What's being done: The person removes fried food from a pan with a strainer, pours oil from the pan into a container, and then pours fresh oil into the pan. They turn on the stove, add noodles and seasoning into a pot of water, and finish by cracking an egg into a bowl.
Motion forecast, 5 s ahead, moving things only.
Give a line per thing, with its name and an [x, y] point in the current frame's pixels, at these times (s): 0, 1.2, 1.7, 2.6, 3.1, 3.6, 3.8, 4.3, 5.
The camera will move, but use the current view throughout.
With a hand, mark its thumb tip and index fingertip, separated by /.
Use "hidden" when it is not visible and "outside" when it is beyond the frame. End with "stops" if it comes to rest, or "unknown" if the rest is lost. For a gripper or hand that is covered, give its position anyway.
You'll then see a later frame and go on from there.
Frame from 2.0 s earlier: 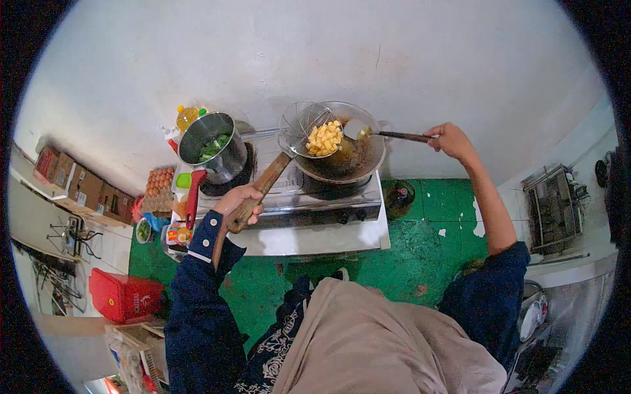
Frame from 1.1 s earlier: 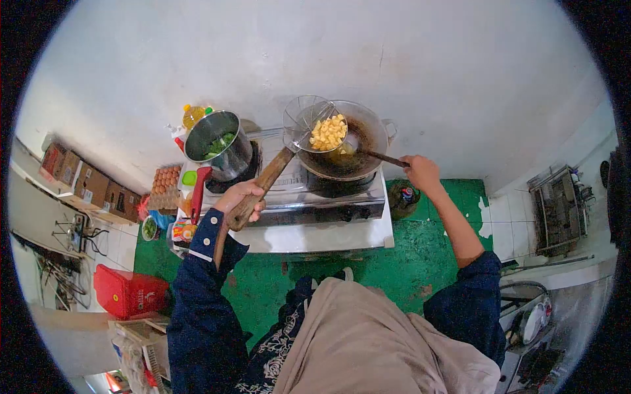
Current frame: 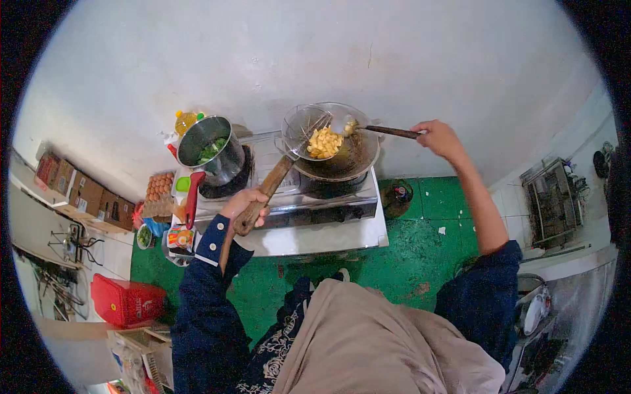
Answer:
wire strainer with wooden handle: [302, 142] [302, 134] [305, 127] [307, 143] [308, 124] [308, 115] [308, 115] [308, 122] [311, 129]
metal spatula with dark handle: [383, 130] [360, 141] [364, 138] [367, 141] [367, 130] [371, 122] [369, 124] [374, 129] [373, 140]
yellow fried food pieces: [324, 143] [326, 130] [328, 122] [327, 139] [329, 120] [331, 111] [331, 110] [332, 118] [334, 127]
left hand: [266, 196]/[271, 192] [276, 202]/[283, 190] [275, 199]/[284, 186] [280, 201]/[288, 191] [279, 194]/[286, 183] [280, 190]/[288, 179] [279, 192]/[288, 182] [281, 198]/[289, 186] [283, 202]/[288, 194]
right hand: [420, 139]/[415, 133] [387, 195]/[389, 178] [386, 194]/[391, 177] [384, 197]/[390, 181] [384, 190]/[391, 173] [386, 188]/[394, 172] [384, 190]/[392, 173] [385, 197]/[394, 181] [382, 209]/[391, 194]

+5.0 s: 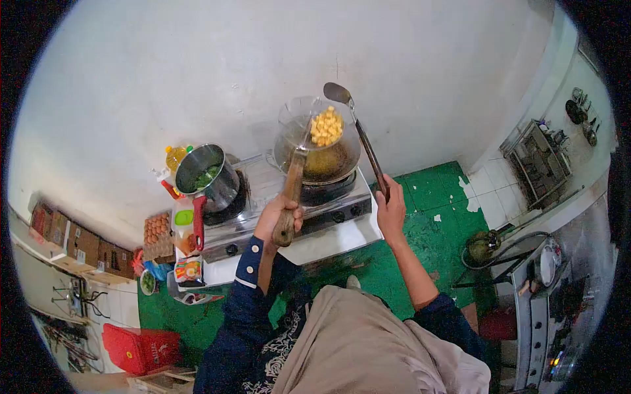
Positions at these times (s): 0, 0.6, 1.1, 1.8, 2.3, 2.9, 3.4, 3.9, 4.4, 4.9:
wire strainer with wooden handle: [307, 132] [309, 150] [302, 143] [301, 137] [303, 118] [302, 129] [301, 147] [301, 129] [343, 125] [542, 211]
metal spatula with dark handle: [361, 133] [357, 137] [353, 138] [356, 136] [359, 131] [359, 135] [358, 139] [356, 136] [413, 156] [549, 263]
yellow fried food pieces: [326, 127] [326, 147] [319, 138] [319, 131] [323, 113] [320, 124] [318, 143] [319, 120] [360, 121] [545, 210]
left hand: [293, 202]/[296, 195] [298, 210]/[299, 206] [293, 207]/[294, 199] [290, 205]/[292, 200] [293, 199]/[296, 186] [293, 203]/[295, 194] [293, 210]/[296, 203] [289, 201]/[294, 192] [320, 208]/[323, 199] [510, 264]/[509, 254]
right hand: [382, 193]/[387, 177] [379, 196]/[384, 180] [374, 197]/[380, 181] [376, 196]/[382, 180] [378, 194]/[385, 178] [378, 195]/[384, 179] [375, 198]/[382, 183] [373, 196]/[380, 182] [410, 216]/[418, 204] [528, 301]/[533, 295]

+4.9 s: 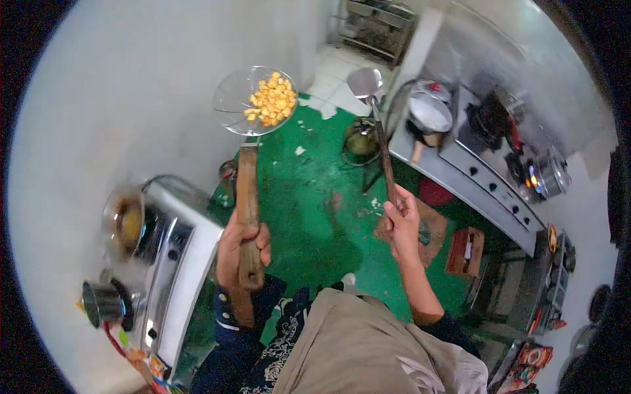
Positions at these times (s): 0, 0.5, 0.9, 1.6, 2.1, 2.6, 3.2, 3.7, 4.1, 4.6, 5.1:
wire strainer with wooden handle: [254, 112] [443, 90] [440, 103] [439, 106] [444, 105] [458, 118] hidden hidden hidden hidden hidden
metal spatula with dark handle: [381, 136] [481, 138] [461, 120] [439, 114] [441, 113] [455, 127] hidden hidden hidden hidden hidden
yellow fried food pieces: [272, 99] [451, 90] [448, 100] [448, 102] [451, 101] [467, 115] hidden hidden hidden hidden hidden
brown rag: hidden hidden hidden hidden hidden [504, 382] [504, 382] [495, 389] [487, 391] outside outside
left hand: [251, 226]/[257, 205] [434, 141]/[434, 137] [433, 149]/[430, 145] [436, 159]/[430, 156] [437, 147]/[436, 154] [407, 193]/[403, 195] [476, 288]/[472, 287] [488, 334]/[483, 335] [493, 381]/[485, 382] outside outside
right hand: [386, 204]/[393, 188] [470, 182]/[476, 176] [454, 149]/[461, 144] [437, 144]/[441, 138] [439, 145]/[445, 140] [465, 201]/[466, 197] [482, 360]/[483, 360] [492, 384]/[493, 383] [486, 393]/[484, 392] outside outside

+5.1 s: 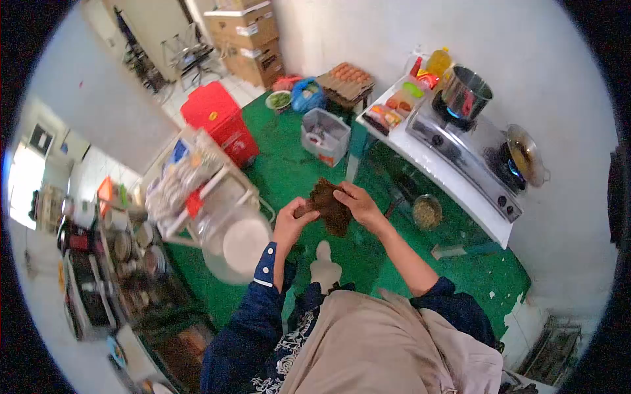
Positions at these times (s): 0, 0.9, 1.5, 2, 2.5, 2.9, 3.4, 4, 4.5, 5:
brown rag: [330, 206] [350, 135] [349, 132] [355, 147] [432, 169] [511, 177] [464, 136] [464, 149] [440, 157] [400, 137]
left hand: [316, 216]/[309, 212] [338, 138]/[339, 136] [337, 129]/[338, 130] [345, 144]/[345, 145] [426, 170]/[426, 168] [464, 175]/[460, 173] [422, 179]/[420, 181] [402, 174]/[402, 175] [382, 157]/[379, 156] [384, 127]/[373, 123]
right hand: [335, 191]/[338, 195] [381, 120]/[384, 106] [404, 131]/[406, 128] [502, 199]/[508, 203] [478, 189]/[478, 191] [517, 179]/[519, 179] [457, 146]/[455, 136] [459, 158]/[457, 154] [434, 162]/[438, 153] [402, 134]/[402, 139]

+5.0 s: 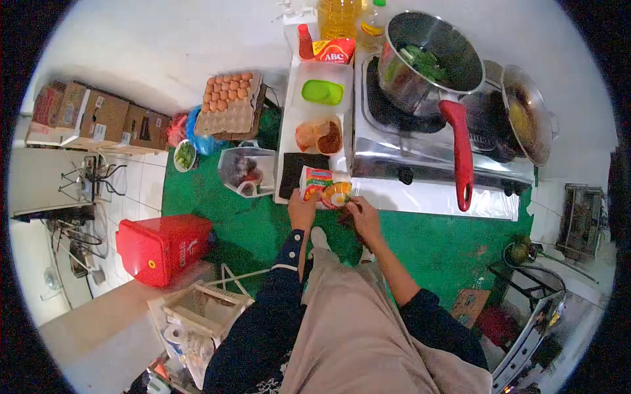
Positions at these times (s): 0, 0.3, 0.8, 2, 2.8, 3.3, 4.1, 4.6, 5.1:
brown rag: [349, 214] hidden hidden [468, 290] [413, 249] [370, 208] hidden hidden [420, 253]
black rag: [298, 172] [306, 172] [312, 194] [400, 270] [372, 309] [360, 327] [363, 337] [365, 336] [360, 342]
instant noodle packet: [325, 188] [282, 205] [259, 201] [321, 182] stops
black frying pan: hidden hidden hidden hidden hidden [368, 162] [360, 199] [352, 238] [354, 237]
left hand: [318, 194]/[298, 189] [277, 212]/[265, 208] [251, 206]/[238, 202] [420, 275]/[410, 272] [370, 313]/[361, 307] [354, 330]/[349, 329] [356, 338]/[351, 338] [360, 341]/[356, 340] [354, 353]/[357, 349]
right hand: [350, 204]/[352, 205] [319, 200]/[328, 191] [321, 209]/[327, 202] [477, 274]/[466, 274] [406, 244]/[412, 245] [366, 205]/[374, 199] [380, 239]/[384, 233] [386, 256]/[385, 247] [420, 255]/[423, 249]

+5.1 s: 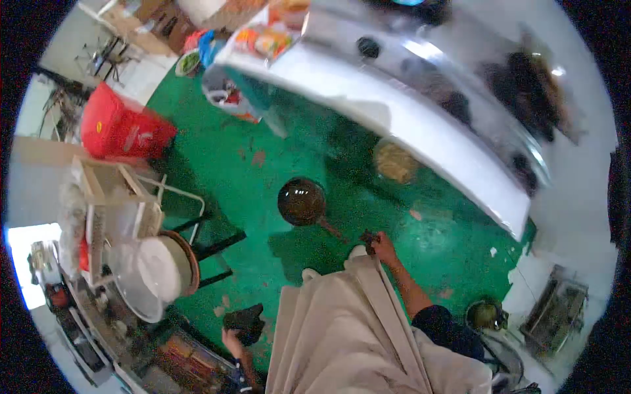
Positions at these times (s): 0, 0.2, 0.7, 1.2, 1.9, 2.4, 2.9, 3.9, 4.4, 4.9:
two-handled metal wok: [550, 84] [550, 84] [550, 84] [550, 84] [559, 86] [584, 145] [423, 309] [332, 226] [334, 217] [332, 207]
brown rag: [370, 241] [413, 273] [590, 218] [589, 133] [592, 130] hidden [531, 270] [357, 192] [353, 178] [340, 168]
black rag: [245, 323] [253, 317] [568, 107] [530, 19] [540, 29] [592, 112] [304, 383] [304, 263] [306, 259] [309, 249]
left hand: [228, 331]/[237, 329] [237, 320]/[230, 303] [566, 81]/[560, 80] [527, 2]/[524, 4] [539, 20]/[538, 24] unknown
right hand: [369, 242]/[376, 238] [418, 267]/[418, 265] [603, 219]/[596, 208] [599, 137]/[591, 130] [596, 125]/[592, 126] unknown

